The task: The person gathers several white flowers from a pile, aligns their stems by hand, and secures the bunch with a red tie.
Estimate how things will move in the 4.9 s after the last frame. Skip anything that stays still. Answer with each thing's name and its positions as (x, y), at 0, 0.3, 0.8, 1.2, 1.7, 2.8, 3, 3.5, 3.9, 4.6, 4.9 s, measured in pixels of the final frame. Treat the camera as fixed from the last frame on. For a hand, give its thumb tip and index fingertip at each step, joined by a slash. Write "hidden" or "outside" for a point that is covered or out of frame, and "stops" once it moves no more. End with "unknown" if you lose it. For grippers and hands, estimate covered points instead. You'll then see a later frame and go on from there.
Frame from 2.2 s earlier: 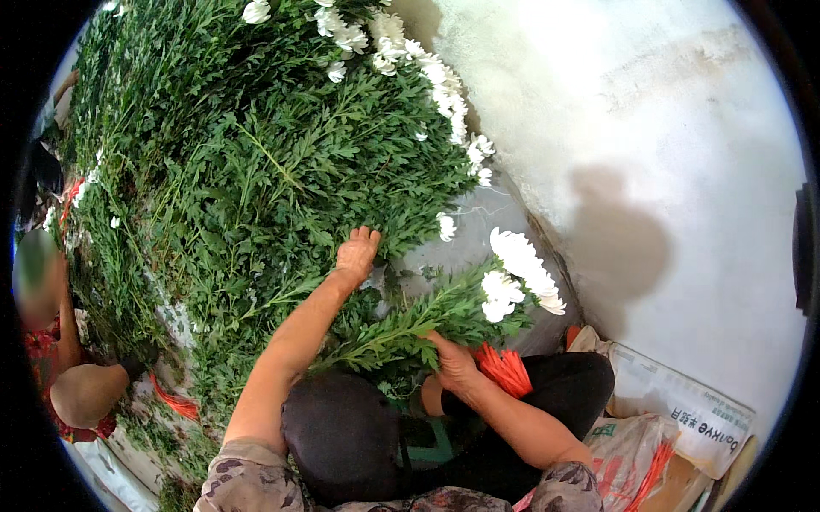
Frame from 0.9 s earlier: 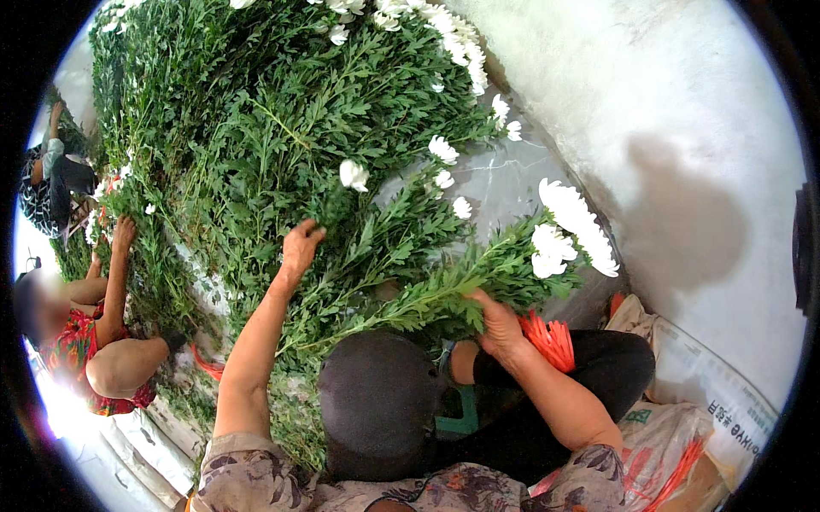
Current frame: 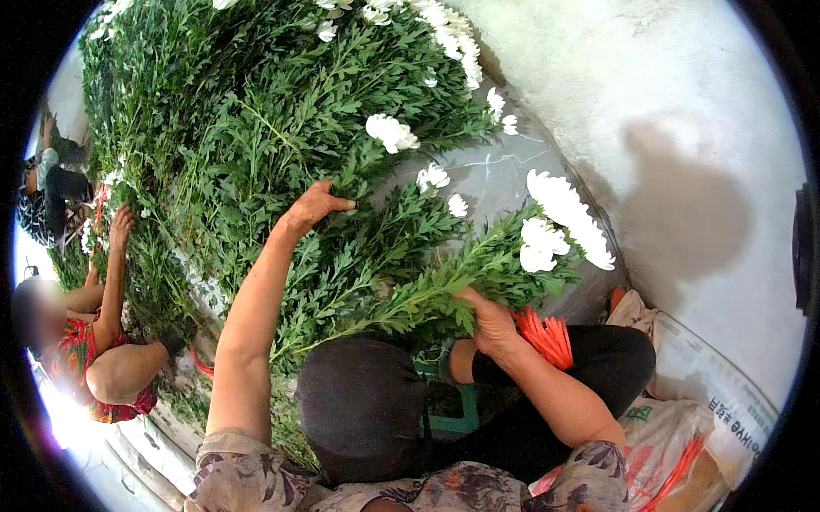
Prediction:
bunch of white chrysanthemums: (470, 270) (472, 267) (460, 262) (468, 248) (454, 238) (452, 227) (444, 224) (449, 233) (458, 239) (447, 241) (449, 233)
few white chrysanthemum stems: (343, 183) (380, 217) (351, 207) (359, 213) hidden hidden hidden hidden hidden hidden hidden
left hand: (356, 207)/(353, 193) (384, 238)/(374, 208) (351, 226)/(351, 213) (349, 238)/(352, 225) (408, 267)/(410, 237) (423, 241)/(419, 202) (407, 217)/(401, 196) (423, 240)/(409, 210) (437, 258)/(422, 236) (382, 252)/(390, 235) (398, 234)/(399, 221)
right hand: (457, 289)/(454, 283) (459, 285)/(455, 279) (454, 280)/(447, 274) (441, 276)/(434, 266) (420, 286)/(419, 275) (402, 277)/(412, 240) (400, 279)/(403, 251) (405, 282)/(407, 247) (400, 279)/(410, 243) (395, 285)/(389, 265) (400, 286)/(391, 273)

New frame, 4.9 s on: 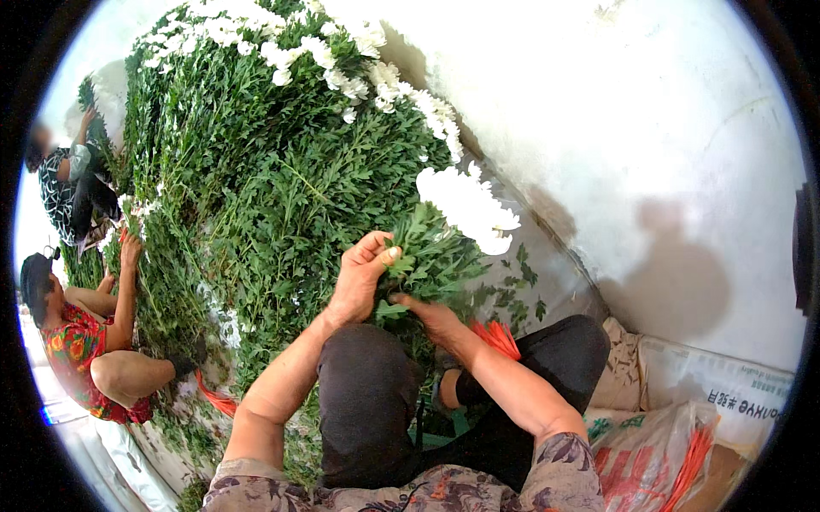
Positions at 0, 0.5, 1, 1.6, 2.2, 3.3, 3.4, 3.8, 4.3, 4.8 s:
bunch of white chrysanthemums: (433, 256) (442, 259) (396, 193) (320, 401) (373, 334) (247, 327) (234, 331) (346, 389) (326, 401) (327, 415)
red plastic tie: hidden hidden hidden hidden hidden (583, 300) (601, 307) (356, 471) (356, 384) (373, 377)
left hand: (397, 248)/(398, 240) (411, 240)/(397, 212) (332, 301)/(301, 198) (309, 448)/(286, 403) (335, 400)/(333, 379) (278, 412)/(267, 373) (276, 436)/(274, 398) (347, 441)/(357, 411) (368, 400)/(358, 386) (395, 402)/(366, 387)
right hand: (398, 299)/(392, 295) (394, 299)/(385, 290) (347, 265)/(338, 215) (301, 443)/(288, 425) (362, 408)/(362, 366) (659, 328)/(646, 316) (607, 350)/(590, 342) (380, 498)/(375, 483) (358, 353)/(346, 371) (344, 389)/(335, 352)

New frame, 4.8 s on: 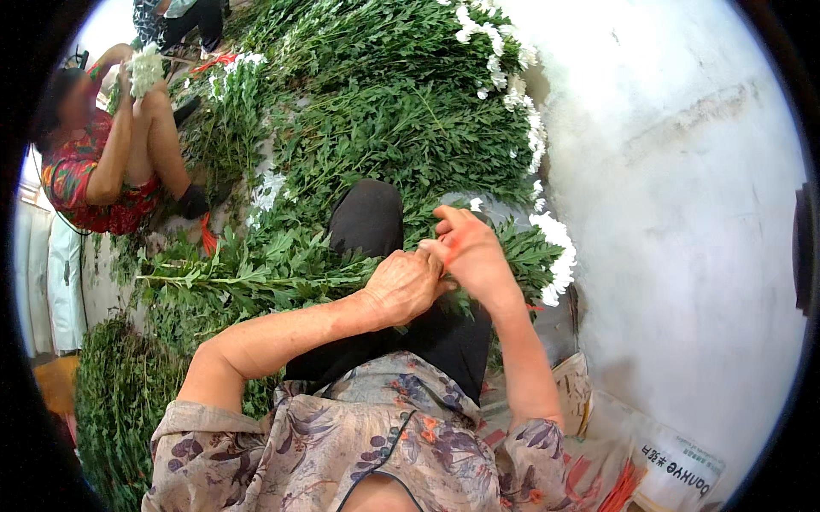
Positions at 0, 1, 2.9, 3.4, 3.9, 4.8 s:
bunch of white chrysanthemums: (378, 273) (383, 271) (330, 255) (342, 255) (382, 272) (384, 271)
red plastic tie: (451, 251) (442, 246) (445, 256) (433, 245) (431, 267) (429, 251)
left hand: (449, 284)/(430, 263) (443, 285)/(431, 260) (444, 245)/(450, 229) (427, 233)/(426, 231) (420, 232)/(413, 241) (428, 255)/(426, 254)
right hand: (427, 246)/(439, 214) (435, 235)/(438, 233) (448, 241)/(449, 232) (457, 243)/(460, 245) (450, 291)/(457, 292) (451, 267)/(451, 255)

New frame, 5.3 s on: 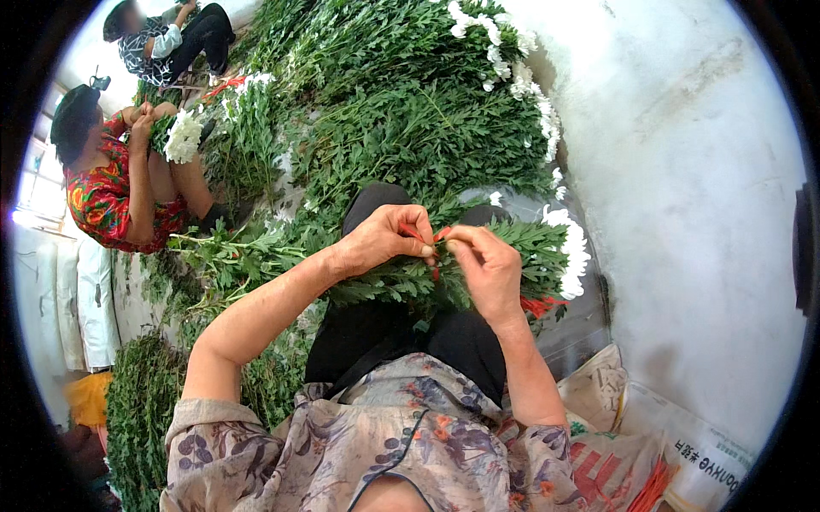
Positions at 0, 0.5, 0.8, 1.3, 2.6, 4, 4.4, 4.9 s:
bunch of white chrysanthemums: (391, 269) (392, 269) (391, 269) (393, 267) (348, 263) hidden hidden hidden
bunch of white chrysanthemums: hidden hidden hidden hidden hidden (432, 226) (435, 223) (448, 208)
left hand: (430, 251)/(427, 245) (429, 246)/(434, 246) (421, 250)/(430, 247) (432, 237)/(431, 229) (421, 250)/(420, 190) (233, 307)/(230, 300) (384, 239)/(384, 218) (421, 252)/(422, 252)
right hand: (450, 247)/(449, 231) (450, 252)/(453, 243) (439, 257)/(444, 251) (447, 246)/(448, 238) (424, 246)/(407, 213) (420, 332)/(425, 324) (450, 246)/(459, 250) (454, 222)/(455, 231)

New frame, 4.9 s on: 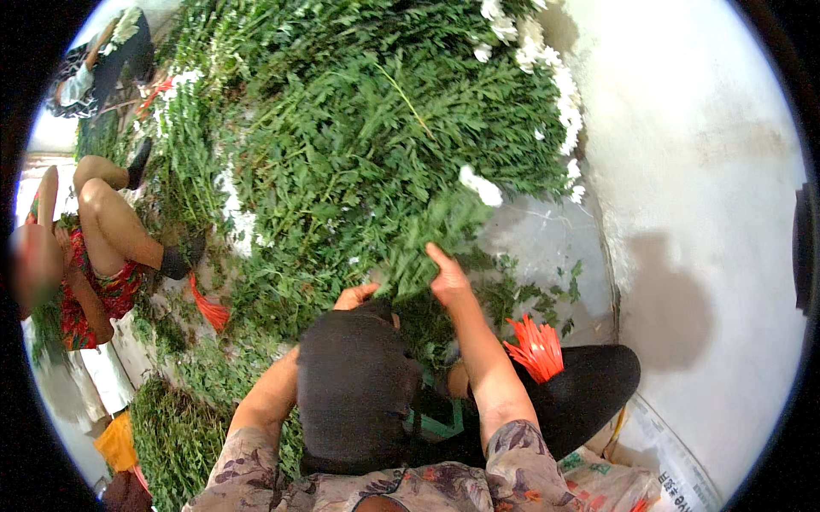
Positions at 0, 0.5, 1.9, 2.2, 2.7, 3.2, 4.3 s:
bunch of white chrysanthemums: (423, 246) (470, 265) (496, 293) (498, 296) (497, 293) (508, 303) (488, 310)
large handful of white chrysanthemums: hidden (439, 123) (439, 123) (424, 125) (422, 93) (405, 153) (390, 144)
left hand: (394, 307)/(397, 298) (386, 164)/(381, 130) (401, 166)/(392, 131) (378, 142)/(365, 90) (340, 150)/(342, 96) (358, 208)/(351, 165) (397, 250)/(406, 242)
right hand: (433, 248)/(435, 248) (454, 260)/(444, 256) (502, 285)/(486, 278) (496, 294)/(488, 287) (499, 286)/(481, 280) (512, 285)/(499, 285) (487, 306)/(476, 304)

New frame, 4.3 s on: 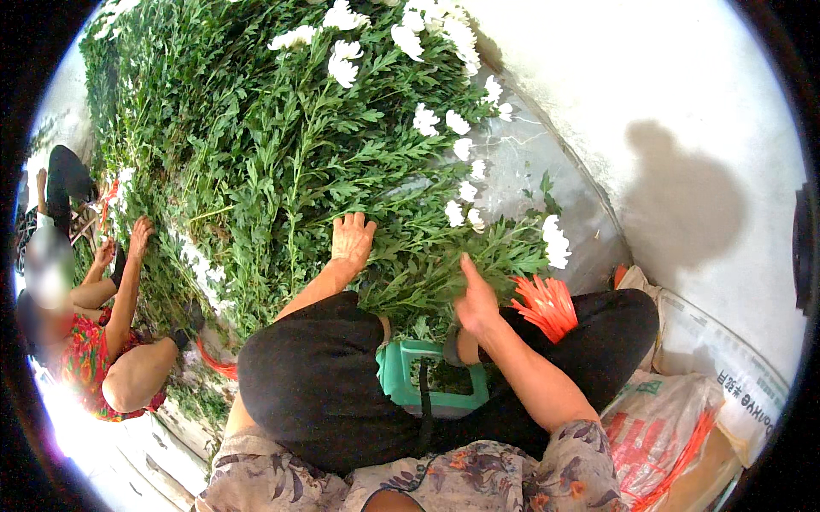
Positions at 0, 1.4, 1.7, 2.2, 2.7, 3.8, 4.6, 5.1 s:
bunch of white chrysanthemums: (461, 266) (450, 248) (450, 240) (442, 246) (441, 245) (449, 240) (456, 240) (461, 278)
few white chrysanthemum stems: (307, 147) (307, 147) (375, 176) (382, 192) (382, 192) hidden hidden hidden
few white chrysanthemum stems: hidden hidden hidden (296, 121) (301, 141) (395, 199) hidden hidden
left hand: (362, 237)/(368, 225) (358, 191)/(336, 167) (358, 205)/(355, 192) (302, 159)/(278, 147) (282, 175)/(280, 178) (363, 237)/(368, 227) (403, 247)/(415, 242) (341, 250)/(342, 233)
right hand: (464, 260)/(456, 261) (450, 248)/(436, 241) (443, 253)/(434, 245) (447, 248)/(438, 244) (447, 248)/(435, 241) (440, 247)/(431, 246) (432, 266)/(425, 256) (488, 283)/(472, 274)

